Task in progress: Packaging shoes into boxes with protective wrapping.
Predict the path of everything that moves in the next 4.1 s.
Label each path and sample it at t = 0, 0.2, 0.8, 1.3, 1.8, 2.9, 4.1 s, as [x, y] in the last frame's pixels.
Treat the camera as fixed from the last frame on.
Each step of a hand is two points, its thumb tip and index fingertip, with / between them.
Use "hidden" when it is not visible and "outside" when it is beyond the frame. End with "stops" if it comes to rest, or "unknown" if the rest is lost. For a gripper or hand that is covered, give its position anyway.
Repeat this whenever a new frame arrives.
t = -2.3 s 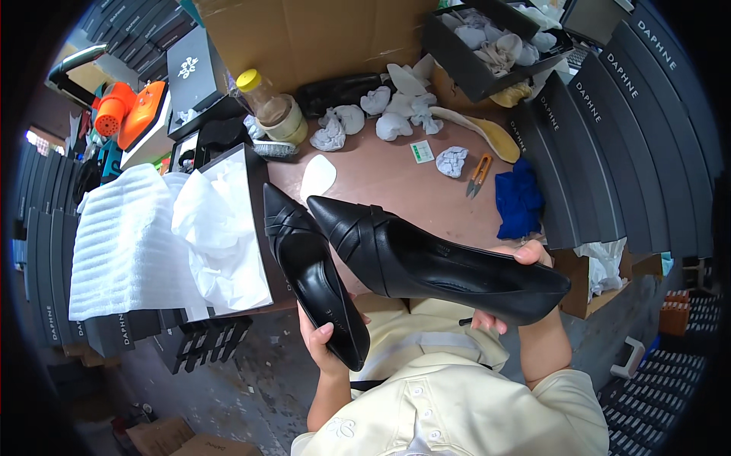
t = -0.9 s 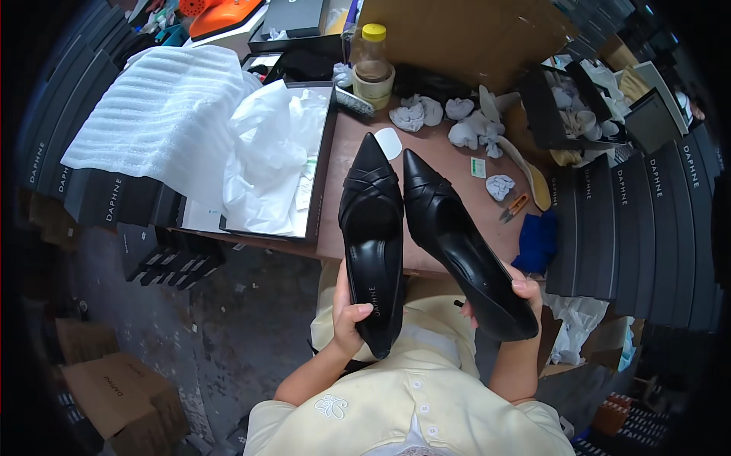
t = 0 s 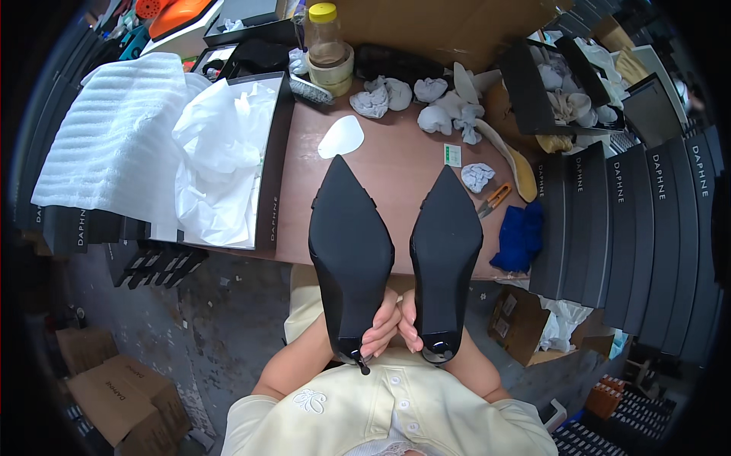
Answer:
black pointed high-heel shoe: [349, 260] [348, 264] [353, 264] [349, 254] [352, 237] [341, 285] [338, 302]
black pointed high-heel shoe: [444, 264] [433, 265] [425, 263] [430, 217] [439, 188] stops
black wiping cloth: [258, 58] [258, 58] [258, 58] [258, 58] [249, 55] [346, 228] [366, 282]
left hand: [362, 285]/[372, 326] [359, 287]/[367, 336] [362, 284]/[365, 325] [328, 269]/[375, 267] [331, 242]/[364, 259] [308, 271]/[344, 296] [308, 284]/[348, 309]
right hand: [443, 288]/[410, 319] [430, 293]/[405, 333] [428, 291]/[401, 323] [439, 242]/[435, 231] [259, 71]/[252, 51] [350, 236]/[327, 215] [359, 300]/[337, 265]

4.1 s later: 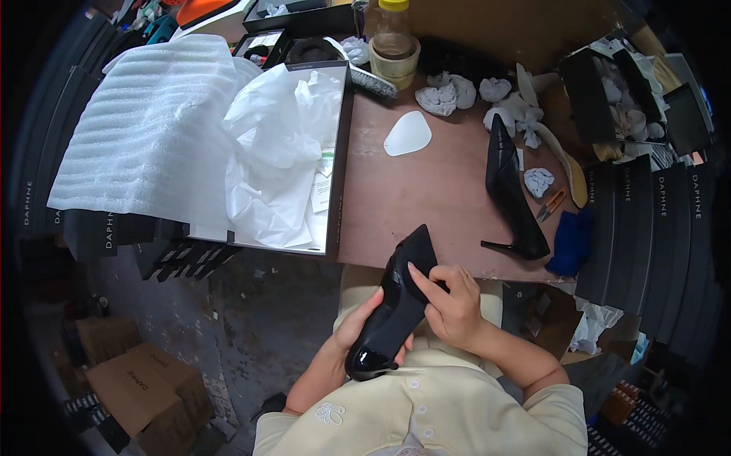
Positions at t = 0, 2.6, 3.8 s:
black pointed high-heel shoe: [396, 302] [288, 174] [288, 174]
black pointed high-heel shoe: [511, 194] [417, 195] [396, 245]
black wiping cloth: [434, 285] [497, 204] [407, 241]
left hand: [373, 286]/[414, 312] [432, 250]/[438, 225] [366, 267]/[403, 276]
right hand: [428, 304]/[412, 269] [509, 206]/[482, 169] [421, 239]/[393, 219]

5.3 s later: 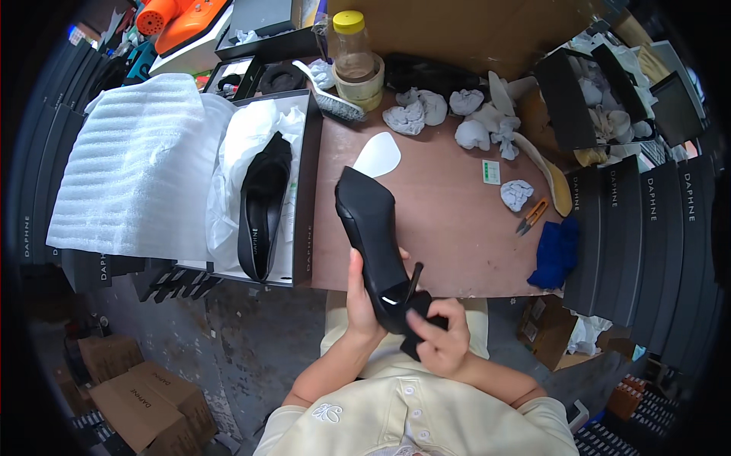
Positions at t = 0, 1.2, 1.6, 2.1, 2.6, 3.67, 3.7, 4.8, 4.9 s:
black pointed high-heel shoe: [263, 207] [263, 207] [263, 207] [263, 197] [279, 233] [237, 263] [237, 263] [380, 242] [402, 227]
black pointed high-heel shoe: [375, 245] [353, 199] [344, 207] [352, 214] [352, 214] [352, 214] [352, 214] [474, 223] [466, 226]
black wiping cloth: [423, 324] [276, 63] [249, 67] stops
left hand: [352, 250]/[401, 252] [396, 282]/[372, 229] [379, 301]/[364, 250] [257, 245]/[233, 196] [289, 320]/[243, 248] [281, 341]/[211, 293] [281, 342]/[211, 293] [373, 290]/[382, 267] [391, 258]/[399, 254]
right hand: [418, 337]/[401, 316] [282, 70]/[276, 43] [274, 156]/[281, 148] [290, 258]/[274, 212] [315, 293]/[290, 234] [278, 312]/[285, 302] [277, 311]/[283, 301] [488, 226]/[488, 193] [481, 226]/[484, 196]

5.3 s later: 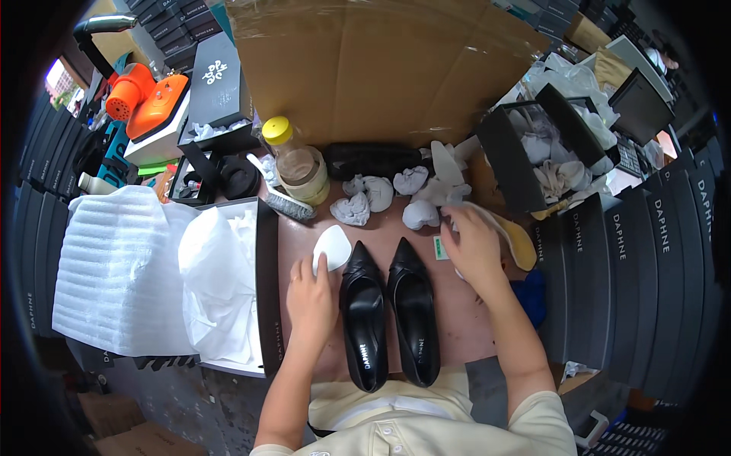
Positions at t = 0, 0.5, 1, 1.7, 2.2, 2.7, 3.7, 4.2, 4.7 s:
white toe insert pad: [332, 247] [324, 246] [344, 328] [346, 325] [351, 305] [377, 307] [367, 301] [370, 293] [370, 293]
white toe insert pad: [447, 163] [428, 223] [403, 292] [406, 294] [409, 289] stops
left hand: [329, 284]/[319, 263] [328, 270]/[319, 256] [341, 309]/[345, 299] [334, 300]/[349, 292] [341, 296]/[339, 289] [329, 291]/[316, 273] [375, 350]/[349, 311] [373, 349]/[347, 313] [353, 214]/[345, 192]
right hand: [444, 224]/[450, 208] [447, 297]/[445, 279] [423, 313]/[412, 289] [419, 295]/[413, 282] [374, 318]/[369, 301] [389, 333]/[375, 317] [378, 323]/[374, 313] [365, 260]/[371, 243] [423, 230]/[415, 203]

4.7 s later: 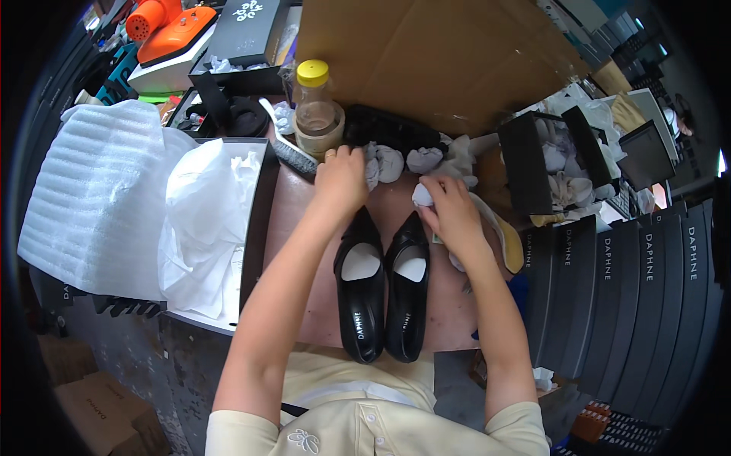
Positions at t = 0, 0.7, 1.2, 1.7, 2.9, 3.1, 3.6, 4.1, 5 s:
black pointed high-heel shoe: [360, 287] [360, 287] [360, 287] [353, 295] [364, 270] [364, 270] [364, 270] [364, 270] [391, 315]
crumpled paper ball: [364, 171] [361, 275] [363, 263] [348, 273] [359, 252] [361, 248] [361, 248] [361, 248] hidden
crumpled paper ball: [425, 195] [409, 259] [416, 262] stops
white protective shoe bag: [202, 203] [202, 203] [202, 203] [202, 203] [202, 203] [202, 203] [419, 148] [448, 220] [448, 220]
white protective shoe bag: [196, 279] [196, 279] [196, 279] [196, 279] [196, 279] [196, 279] [220, 218] [228, 217] [302, 205]
left hand: [360, 181]/[357, 157] [344, 283]/[371, 261] [350, 274]/[354, 256] [333, 281]/[330, 255] [359, 327]/[338, 289] [248, 336]/[229, 314] [203, 251]/[189, 240] [248, 150]/[240, 165] [257, 188]/[254, 182]
right hand: [428, 212]/[427, 183] [415, 279]/[408, 264] [413, 274]/[423, 241] [369, 279]/[357, 266] [296, 232]/[284, 187] [218, 192]/[200, 159] [465, 206]/[473, 168] [369, 339]/[383, 297] [493, 371]/[446, 354]

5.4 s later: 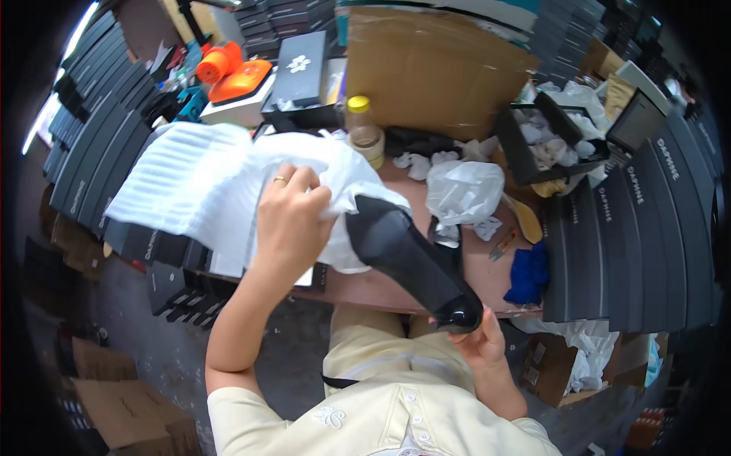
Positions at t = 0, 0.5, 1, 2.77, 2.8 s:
white protective shoe bag: [337, 182] [328, 232] [394, 267] [282, 245] [282, 245]
left hand: [334, 209]/[323, 202] [354, 272]/[368, 235] [409, 367]/[427, 352] [349, 280]/[343, 256] [374, 268]/[368, 238]
right hand: [492, 310]/[453, 299] [447, 292]/[424, 289] [433, 296]/[423, 267] [466, 183]/[482, 149] [479, 186]/[496, 153]

